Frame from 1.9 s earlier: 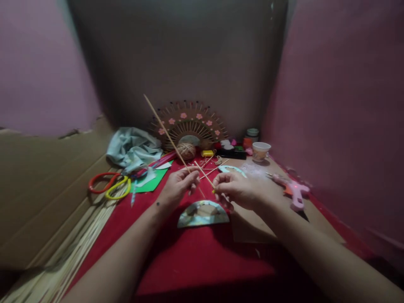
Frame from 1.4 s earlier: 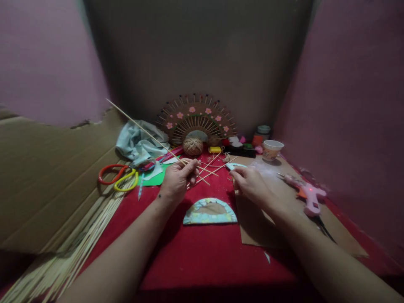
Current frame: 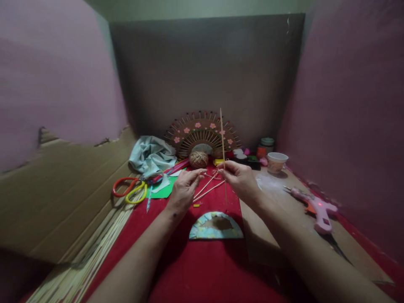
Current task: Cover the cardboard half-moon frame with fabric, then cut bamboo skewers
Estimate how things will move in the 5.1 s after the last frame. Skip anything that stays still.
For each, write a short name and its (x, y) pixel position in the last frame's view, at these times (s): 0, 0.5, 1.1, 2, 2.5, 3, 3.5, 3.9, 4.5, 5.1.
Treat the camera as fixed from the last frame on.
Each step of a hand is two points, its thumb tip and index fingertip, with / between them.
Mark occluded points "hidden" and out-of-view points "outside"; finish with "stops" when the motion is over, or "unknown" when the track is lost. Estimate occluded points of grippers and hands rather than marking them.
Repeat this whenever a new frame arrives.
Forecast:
bamboo skewer: (223, 160) (217, 162) (220, 159) (213, 170) (214, 169) (213, 169) (216, 167) stops
short bamboo stick: (208, 176) (210, 177) (201, 169) (204, 145) (204, 145) (203, 144) (207, 143) (209, 143) (210, 144) (210, 140)
left hand: (202, 177)/(207, 171) (209, 183)/(209, 186) (196, 170)/(190, 164) (214, 145)/(216, 150) (216, 145)/(216, 153) (214, 146)/(214, 155) (221, 146)/(216, 158) (225, 147)/(220, 156) stops
right hand: (219, 170)/(216, 171) (215, 177)/(212, 181) (218, 172)/(214, 176) (211, 181)/(207, 184) (212, 182)/(207, 184) (211, 183)/(207, 183) (214, 166)/(209, 166) (215, 167)/(209, 167) stops

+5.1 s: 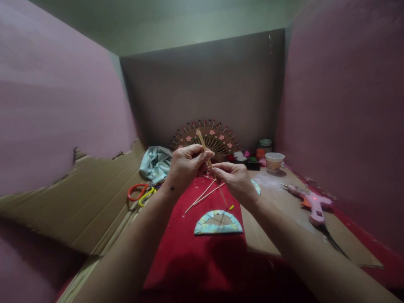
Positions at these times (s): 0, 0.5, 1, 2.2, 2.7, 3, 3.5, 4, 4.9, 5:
scissors with red and yellow handles: (143, 193) (143, 193) (143, 193) (151, 194) (137, 200) (139, 200) (199, 198) (203, 197) stops
bamboo skewer: (212, 170) (212, 167) (238, 166) (239, 204) (241, 204) (241, 202) (242, 197) (239, 200) (231, 184) (230, 184)
short bamboo stick: (204, 147) (206, 147) hidden hidden (146, 221) stops
left hand: (215, 152)/(214, 158) (215, 152)/(216, 156) (185, 204)/(188, 193) (154, 189)/(154, 187) (136, 202)/(128, 201) (152, 197)/(145, 203) (201, 203)/(196, 208) (204, 203)/(197, 210) (198, 202)/(198, 202) (199, 203)/(199, 203)
right hand: (211, 169)/(206, 168) (212, 169)/(208, 168) (236, 154)/(234, 154) (230, 181)/(229, 180) (230, 181)/(229, 182) (230, 181)/(229, 182) (232, 180)/(230, 182) (230, 185)/(229, 188) (222, 178)/(225, 184) (222, 178)/(224, 184)

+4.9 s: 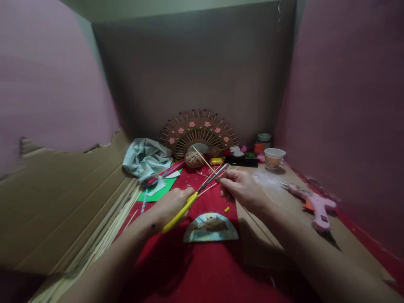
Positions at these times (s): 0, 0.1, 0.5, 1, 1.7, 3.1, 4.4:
scissors with red and yellow handles: (193, 197) (194, 197) (195, 201) (195, 202) (195, 203) (163, 201) (163, 201)
bamboo skewer: (227, 187) (226, 187) (221, 187) (220, 187) (220, 189) (233, 218) (245, 206)
left hand: (188, 205)/(188, 205) (189, 206)/(190, 205) (192, 209)/(193, 206) (187, 215)/(190, 212) (189, 215)/(191, 212) (204, 196)/(204, 190) unknown
right hand: (217, 179)/(221, 186) (217, 179)/(219, 186) (214, 183)/(217, 189) (211, 185)/(214, 189) (213, 187)/(214, 190) (209, 200)/(204, 204) (241, 163)/(241, 164)

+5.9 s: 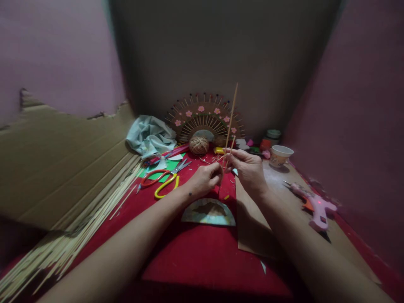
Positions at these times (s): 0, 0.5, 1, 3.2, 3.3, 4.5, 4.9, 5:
scissors with red and yellow handles: (168, 177) (168, 177) (168, 177) (165, 165) (177, 174) (196, 192) (192, 194) (191, 195)
bamboo skewer: (229, 130) (236, 128) (234, 125) (239, 192) (245, 190) (238, 195) (236, 197) (235, 197)
left hand: (220, 177)/(221, 180) (221, 178)/(225, 179) (223, 179)/(222, 183) (167, 178)/(166, 163) (177, 185)/(183, 170) (192, 203)/(207, 184) (194, 205)/(207, 191) (193, 204)/(204, 196)
right hand: (226, 154)/(223, 150) (226, 156)/(223, 153) (224, 157)/(221, 152) (228, 179)/(230, 181) (233, 176)/(232, 178) (235, 196)/(231, 205) stops

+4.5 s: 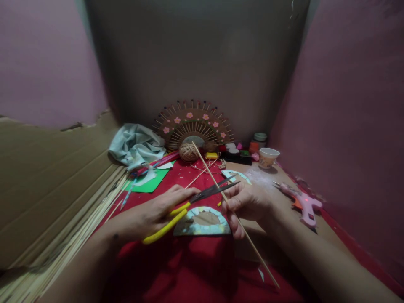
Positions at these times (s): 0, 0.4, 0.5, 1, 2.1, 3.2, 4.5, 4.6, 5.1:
scissors with red and yellow handles: (186, 206) (183, 209) (182, 209) hidden (177, 199) (184, 203) (168, 184) (158, 184) (145, 194)
bamboo skewer: hidden hidden hidden (238, 227) (235, 211) (226, 207) stops
bamboo skewer: (229, 206) (229, 209) (228, 209) (222, 196) (219, 192) (221, 191) (236, 192) (234, 194) (236, 220)
left hand: (184, 215)/(199, 193) (186, 218)/(199, 200) (186, 217)/(197, 207) unknown
right hand: (227, 205)/(225, 213) (225, 205)/(224, 214) (225, 205)/(222, 212) (217, 188)/(214, 189) (215, 180)/(216, 186) (210, 186)/(204, 191) (222, 179)/(218, 182) (221, 181)/(216, 184) (209, 195)/(203, 203)

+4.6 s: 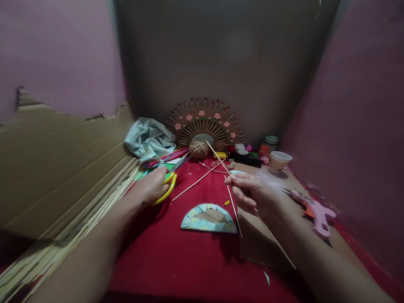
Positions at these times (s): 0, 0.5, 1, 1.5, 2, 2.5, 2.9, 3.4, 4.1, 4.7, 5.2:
scissors with red and yellow handles: (168, 177) (157, 184) stops
bamboo skewer: (245, 194) (246, 219) (242, 221) (238, 221) (255, 214) (253, 204) (251, 175) (232, 166) (231, 162) stops
bamboo skewer: (199, 179) (199, 179) (199, 179) (199, 179) (199, 179) (199, 179) (209, 174) (224, 133) (237, 132) (239, 135) (236, 136)
left hand: (171, 183)/(170, 177) (208, 189)/(212, 177) (206, 187)/(200, 185) (209, 187)/(200, 191) (195, 205)/(187, 220) unknown
right hand: (232, 179)/(227, 182) (219, 192)/(213, 199) (217, 196)/(213, 200) (218, 194)/(214, 198) (240, 171)/(237, 174) (247, 166)/(247, 168) (268, 154)/(264, 151) (231, 158)/(229, 154) (229, 163)/(226, 154) (229, 165)/(224, 158) (228, 161)/(226, 153)

